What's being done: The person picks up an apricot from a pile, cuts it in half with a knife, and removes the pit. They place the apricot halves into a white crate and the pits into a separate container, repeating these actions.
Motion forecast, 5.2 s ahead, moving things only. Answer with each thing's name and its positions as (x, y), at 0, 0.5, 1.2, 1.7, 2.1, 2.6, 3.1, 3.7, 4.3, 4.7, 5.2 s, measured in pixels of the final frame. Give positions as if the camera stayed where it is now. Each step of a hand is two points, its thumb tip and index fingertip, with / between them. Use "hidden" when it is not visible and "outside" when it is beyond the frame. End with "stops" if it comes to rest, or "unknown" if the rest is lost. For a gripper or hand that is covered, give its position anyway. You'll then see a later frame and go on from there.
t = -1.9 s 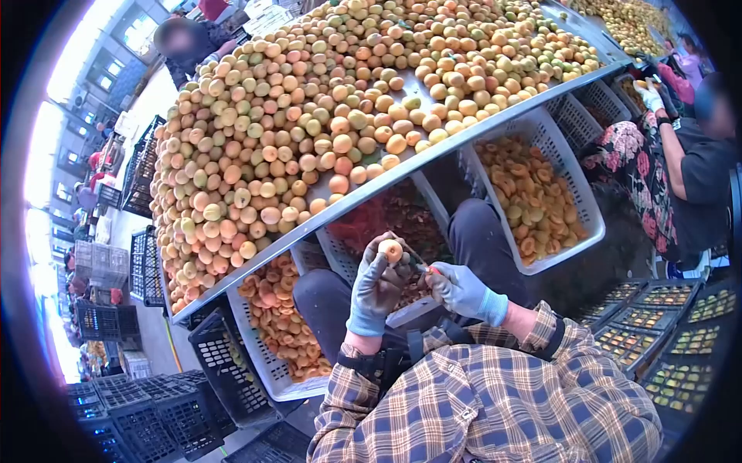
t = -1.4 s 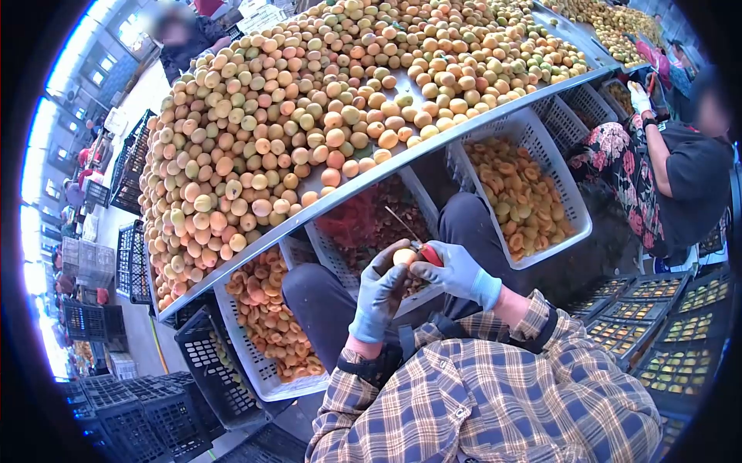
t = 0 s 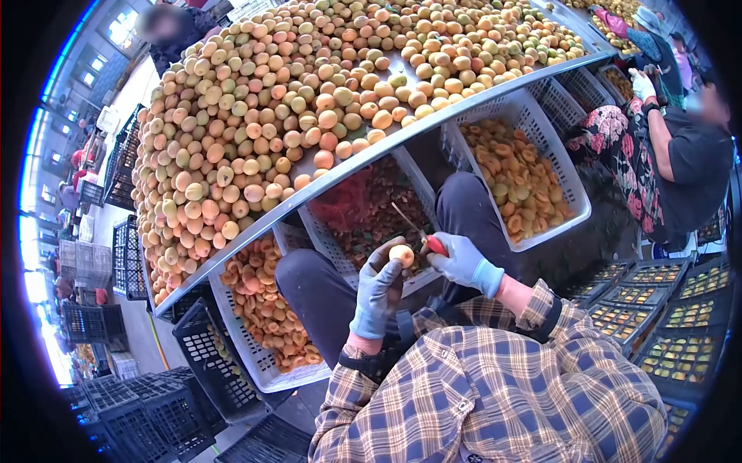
red-handled curved knife: (425, 237) (410, 266) (402, 257) (404, 250) (400, 252) (396, 257) (400, 266) (394, 263) (405, 228) (366, 259) (427, 200)
yellow-orange apricot: (401, 256) (385, 249) (387, 245) (393, 244) (387, 242) (385, 247) (375, 250) (397, 262) (396, 248) (360, 257) (407, 267)
left hand: (400, 261)/(399, 239) (378, 257)/(381, 235) (374, 246)/(393, 240) (374, 241)/(393, 232) (373, 243)/(391, 236) (362, 244)/(390, 242) (354, 248)/(383, 245) (384, 247)/(403, 249) (375, 247)/(398, 254) (342, 250)/(366, 231) (385, 249)/(415, 250)
right hand: (424, 260)/(424, 259) (417, 276)/(418, 291) (407, 265)/(408, 280) (406, 256)/(410, 279) (401, 263)/(406, 272) (398, 265)/(404, 271) (407, 283)/(411, 272) (402, 279)/(392, 243) (394, 238)/(392, 234) (373, 275)/(360, 255) (397, 217)/(387, 220)

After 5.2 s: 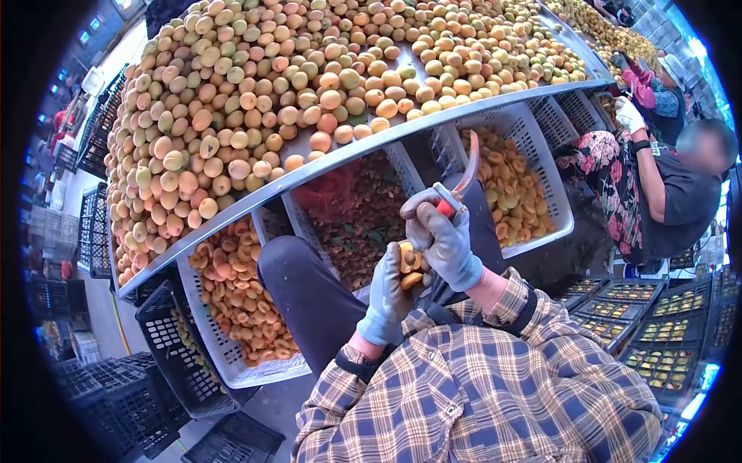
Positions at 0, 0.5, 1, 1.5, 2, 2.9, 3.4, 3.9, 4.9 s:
red-handled curved knife: (452, 197) (458, 186) (394, 238) (419, 209) (404, 205) (411, 223) (417, 214) (417, 220) (403, 226)
yellow-orange apricot: (409, 265) (416, 267) (392, 237) (276, 258) hidden hidden hidden hidden hidden
pinkish-orange apricot: (320, 141) (320, 141) (320, 141) (320, 141) (321, 142) (373, 210) (394, 219) (392, 232) (362, 240)
left hand: (388, 245)/(418, 248) (396, 239)/(424, 248) (380, 226)/(401, 226) (258, 243)/(269, 236) (332, 134)/(311, 126) (359, 199)/(383, 196) (391, 212)/(394, 197) (393, 231)/(394, 215) (356, 245)/(360, 228)
right hand: (417, 211)/(406, 213) (438, 192)/(425, 210) (399, 247)/(402, 231) (412, 219)/(413, 209) (406, 218)/(406, 212) (420, 237)/(415, 241) (424, 228)/(418, 226) (424, 232)/(411, 242) (402, 241)/(406, 241)

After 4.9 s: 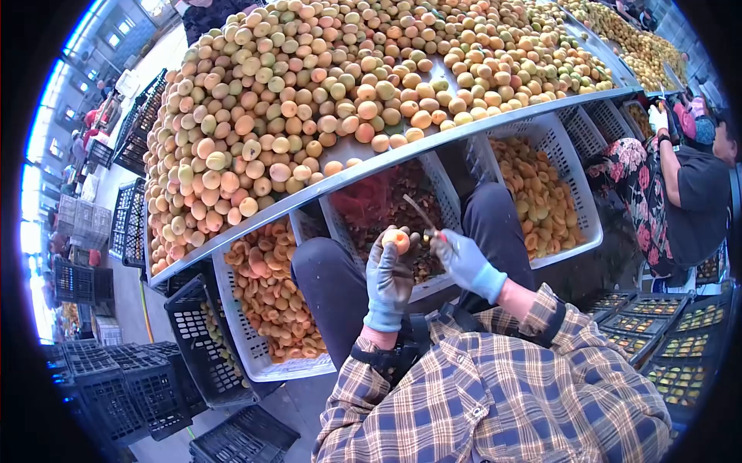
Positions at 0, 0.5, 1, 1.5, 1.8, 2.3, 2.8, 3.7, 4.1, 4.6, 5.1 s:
red-handled curved knife: (434, 230) (428, 254) (419, 251) (417, 249) (423, 251) (417, 251) (417, 255) (419, 257) (444, 215) (476, 198) (480, 198)
pinkish-orange apricot: (395, 242) (412, 245) (404, 241) (404, 238) (414, 241) (407, 241) (406, 245) (424, 255) (419, 245) (428, 263) (440, 272)
left hand: (389, 246)/(393, 230) (408, 244)/(411, 228) (390, 238)/(411, 234) (391, 236)/(408, 229) (399, 236)/(416, 231) (388, 235)/(412, 234) (383, 237)/(414, 240) (407, 250)/(433, 246) (392, 243)/(420, 240) (406, 244)/(439, 242) (421, 249)/(447, 262)
right hand: (432, 244)/(436, 244) (429, 264)/(433, 272) (418, 261)/(418, 260) (415, 261)/(420, 261) (424, 261)/(428, 261) (419, 260)/(425, 258) (417, 268)/(426, 263) (423, 270)/(422, 241) (435, 228)/(422, 232) (457, 213)/(444, 217) (463, 200)/(457, 223)

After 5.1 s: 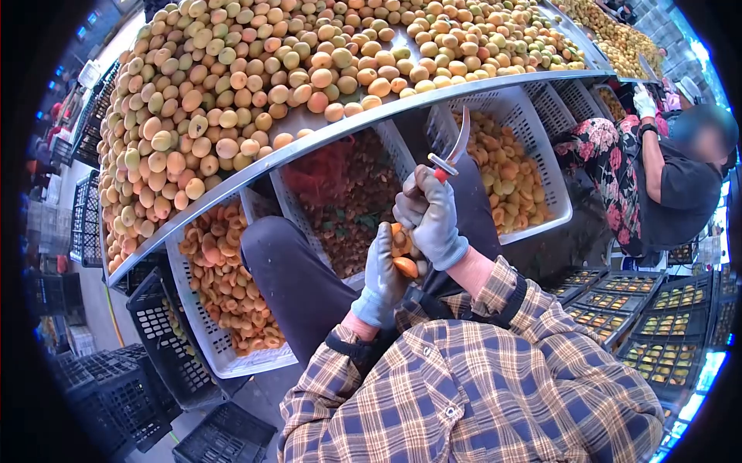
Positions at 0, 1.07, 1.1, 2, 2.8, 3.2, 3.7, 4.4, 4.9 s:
red-handled curved knife: (445, 166) (385, 196) (386, 196) (386, 154) (394, 165) (410, 232) (396, 225) (383, 211) (355, 213)
pinkish-orange apricot: (401, 250) (339, 239) (317, 246) hidden hidden hidden hidden hidden hidden
pale yellow apricot: hidden hidden hidden hidden (334, 183) (376, 215) (371, 221) (368, 218) (350, 216)
left hand: (379, 225)/(408, 238) (317, 228)/(337, 218) (296, 231)/(319, 219) (306, 97)/(304, 84) (330, 183)/(335, 167) (366, 222)/(375, 202) (357, 224)/(368, 202) (359, 225)/(369, 207) (348, 212)/(358, 211)
right hand: (425, 167)/(419, 194) (373, 212)/(372, 207) (373, 210)/(372, 205) (387, 168)/(383, 168) (398, 181)/(385, 176) (416, 246)/(417, 254) (400, 238)/(393, 248) (390, 220)/(389, 239) (373, 223)/(373, 213)

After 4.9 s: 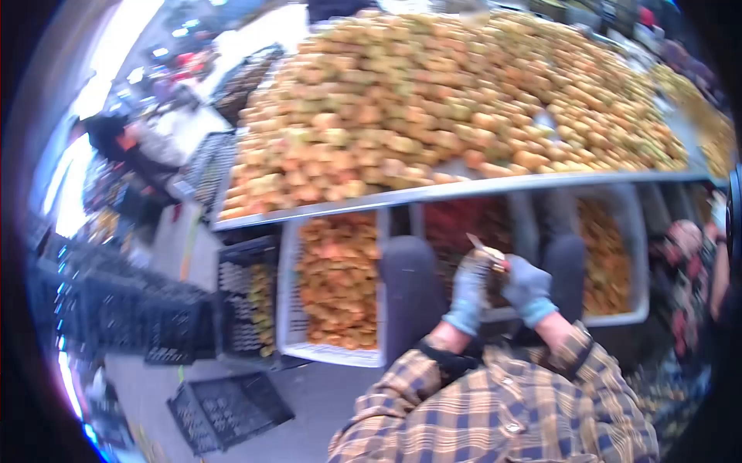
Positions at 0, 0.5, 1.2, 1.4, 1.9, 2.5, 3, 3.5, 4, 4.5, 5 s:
red-handled curved knife: (492, 257) (515, 285) (512, 282) (508, 276) (511, 277) (508, 289) (509, 274) (603, 258) (572, 282) (546, 268) (530, 260)
pale yellow apricot: (489, 257) (494, 261) (499, 267) (502, 267) (502, 268) (497, 270) (498, 271) (535, 295) (529, 288) (528, 281) hidden
left hand: (489, 254)/(496, 256) (478, 259)/(495, 256) (493, 264)/(505, 258) (491, 262)/(508, 263) (495, 263)/(506, 265) (487, 261)/(504, 266) (484, 254)/(501, 252) (534, 282)/(541, 280) (524, 272)/(533, 268) (530, 282)/(534, 267) (517, 295)/(523, 269)
right hand: (503, 269)/(506, 261) (515, 292)/(513, 300) (511, 293)/(508, 298) (507, 284)/(507, 289) (507, 285)/(509, 290) (507, 297)/(509, 301) (510, 283)/(515, 282) (598, 263)/(586, 268) (557, 289)/(564, 269) (539, 282)/(531, 290) (530, 276)/(522, 276)

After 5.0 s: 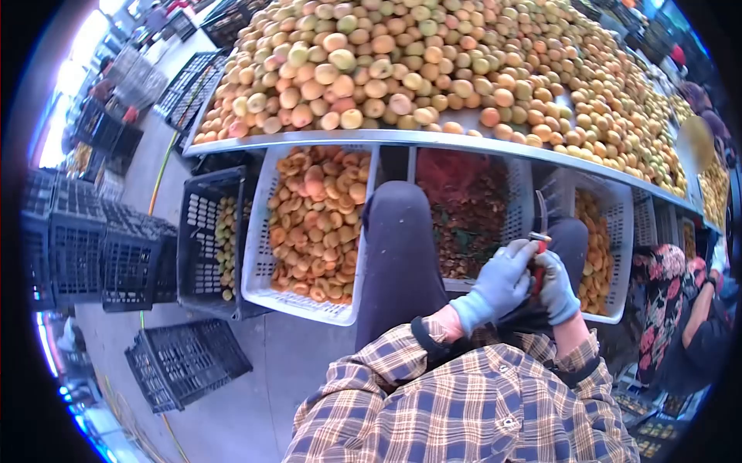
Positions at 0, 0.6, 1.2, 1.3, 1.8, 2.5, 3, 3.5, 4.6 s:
red-handled curved knife: (541, 236) (535, 236) (530, 225) (536, 225) (529, 220) (559, 245) (544, 251) (529, 249) (523, 249)
pale yellow apricot: hidden hidden (409, 239) (365, 259) hidden hidden hidden hidden hidden
red-blushed apricot: (489, 117) (489, 117) (489, 117) (489, 117) (493, 118) (532, 215) (533, 224) (518, 231) (517, 226)
left hand: (524, 271)/(536, 244) (521, 270)/(526, 243) (414, 242)/(409, 220) (367, 256)/(362, 234) (504, 117)/(505, 102) (551, 221)/(546, 197) (549, 230)/(545, 208) (524, 224)/(534, 227) (521, 218)/(535, 222)
right hand: (539, 253)/(529, 252) (528, 264)/(517, 250) (528, 243)/(530, 225) (532, 240)/(534, 226) (527, 229)/(525, 225) (561, 258)/(548, 266) (543, 262)/(534, 266) (526, 258)/(524, 261) (520, 260)/(518, 263)

